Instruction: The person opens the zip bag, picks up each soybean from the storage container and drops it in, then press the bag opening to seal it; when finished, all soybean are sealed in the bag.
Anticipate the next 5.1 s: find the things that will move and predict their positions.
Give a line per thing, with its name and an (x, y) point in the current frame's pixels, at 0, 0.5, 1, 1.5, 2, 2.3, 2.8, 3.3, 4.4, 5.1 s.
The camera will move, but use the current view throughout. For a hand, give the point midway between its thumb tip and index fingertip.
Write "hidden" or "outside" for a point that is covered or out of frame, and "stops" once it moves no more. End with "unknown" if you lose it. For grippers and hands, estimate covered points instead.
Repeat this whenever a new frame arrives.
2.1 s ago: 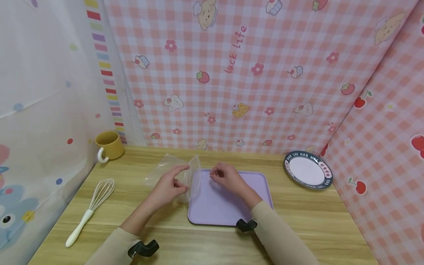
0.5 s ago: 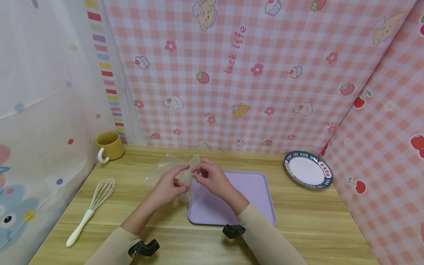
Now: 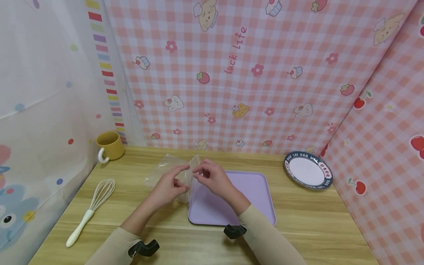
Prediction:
small yellow soybean: hidden hidden hidden hidden (214, 176) (214, 176) (214, 177) (210, 171) (193, 172) hidden
right hand: (195, 172) (209, 167) (213, 172) (212, 173) (212, 173) (212, 174) (213, 176) (210, 170) (193, 171) (203, 155)

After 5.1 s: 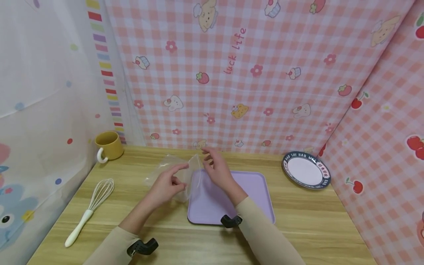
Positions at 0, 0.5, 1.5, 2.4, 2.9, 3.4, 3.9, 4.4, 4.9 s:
clear plastic zip bag: (176, 177) (173, 179) (178, 169) (202, 176) (207, 178) (209, 180) (210, 182) (211, 185) (211, 185)
left hand: (187, 174) (182, 174) (164, 156) (179, 141) (187, 145) (191, 149) (196, 149) (200, 152) (204, 154)
right hand: (202, 155) (196, 163) (203, 154) (230, 148) (232, 157) (233, 157) (228, 159) (224, 162) (221, 164)

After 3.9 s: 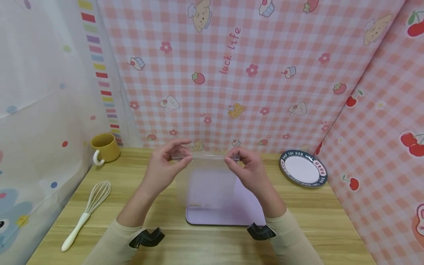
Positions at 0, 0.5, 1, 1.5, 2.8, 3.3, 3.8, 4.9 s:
left hand: (192, 150) (196, 152) (200, 154) (204, 155) (204, 155) (194, 150) (187, 150) (179, 149)
right hand: (225, 159) (221, 161) (218, 164) (214, 165) (213, 165) (218, 164) (227, 162) (229, 157)

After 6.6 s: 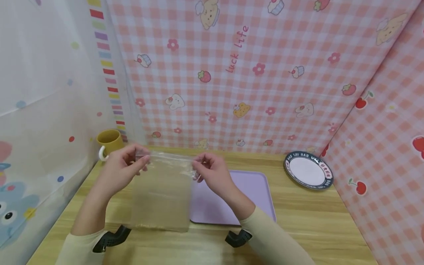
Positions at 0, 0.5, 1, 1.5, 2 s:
right hand: (192, 163) (184, 158) stops

